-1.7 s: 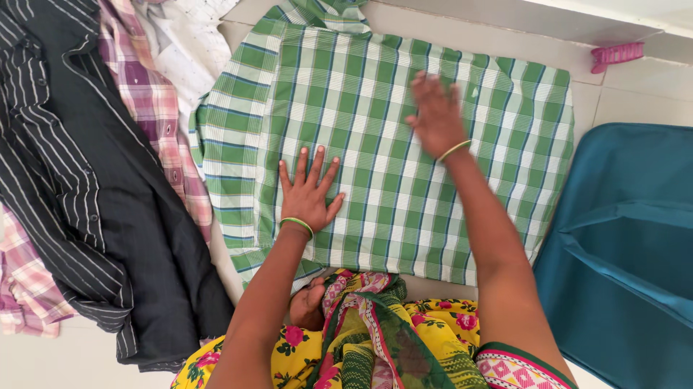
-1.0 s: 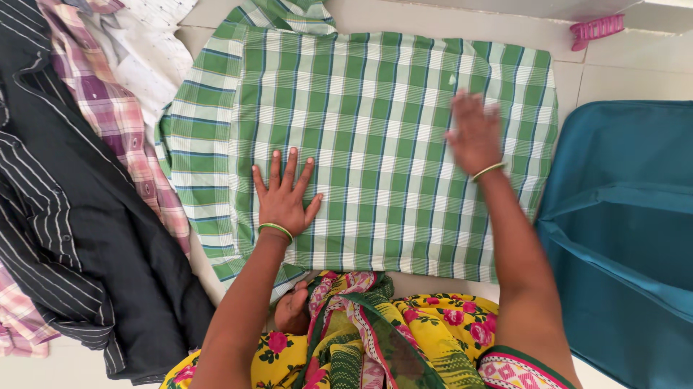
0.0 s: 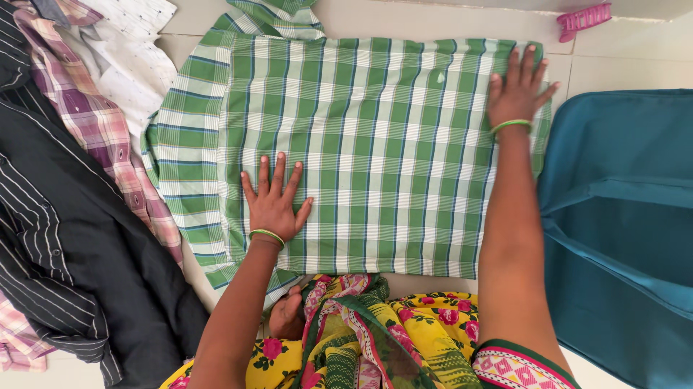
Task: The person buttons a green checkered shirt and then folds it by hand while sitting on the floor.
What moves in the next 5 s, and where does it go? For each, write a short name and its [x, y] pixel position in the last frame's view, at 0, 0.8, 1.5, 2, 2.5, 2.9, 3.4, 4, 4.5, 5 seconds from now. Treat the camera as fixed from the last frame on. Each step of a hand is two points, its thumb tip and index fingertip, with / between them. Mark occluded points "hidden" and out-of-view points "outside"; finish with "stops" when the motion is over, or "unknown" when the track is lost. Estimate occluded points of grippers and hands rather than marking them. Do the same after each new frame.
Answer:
left hand: [311, 198]/[299, 162] [308, 195]/[296, 160] [266, 77]/[257, 35] [337, 94]/[339, 66] [231, 57]/[220, 17] [358, 120]/[347, 71] [237, 95]/[206, 54] [276, 200]/[272, 161] [234, 202]/[228, 165] [231, 200]/[227, 163]
right hand: [490, 77]/[511, 47] [502, 108]/[528, 81] [488, 90]/[513, 56] [401, 112]/[409, 77] [518, 82]/[542, 55] [388, 129]/[395, 94] [506, 130]/[530, 103] [421, 211]/[431, 175] [476, 208]/[497, 178] [491, 212]/[514, 181]

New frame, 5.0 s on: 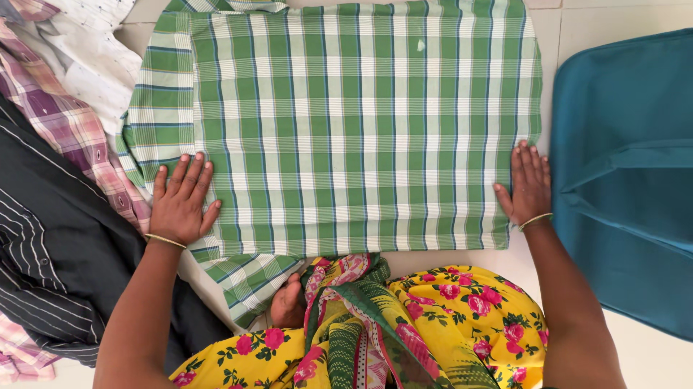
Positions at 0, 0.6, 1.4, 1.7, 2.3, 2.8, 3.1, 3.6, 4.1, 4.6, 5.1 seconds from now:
left hand: [218, 202]/[208, 164] [265, 201]/[246, 160] [232, 246]/[220, 207] [251, 228]/[234, 187] [245, 194]/[226, 151] [283, 145]/[264, 105] [318, 119]/[307, 76] [229, 78]/[201, 41] [248, 75]/[224, 42] [326, 136]/[302, 89] [250, 207]/[237, 166]
right hand: [495, 183]/[517, 148] [458, 182]/[478, 146] [486, 216]/[504, 180] [470, 205]/[491, 168] [465, 182]/[484, 144] [386, 154]/[396, 112] [373, 120]/[376, 81] [461, 69]/[486, 37] [485, 53]/[500, 31] [394, 126]/[403, 89] [445, 191]/[460, 150]

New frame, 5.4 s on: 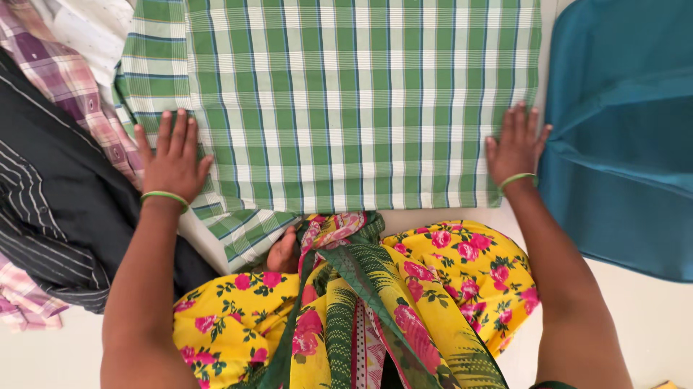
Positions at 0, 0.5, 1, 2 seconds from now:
green checkered shirt: [329, 81] [329, 81] [329, 81] [326, 52]
left hand: [216, 157]/[196, 118] [227, 165]/[218, 137] [199, 201]/[195, 171] [188, 120]/[181, 119]
right hand: [488, 139]/[512, 107] [446, 159]/[439, 130] [462, 188]/[465, 160] [484, 122]/[484, 112]

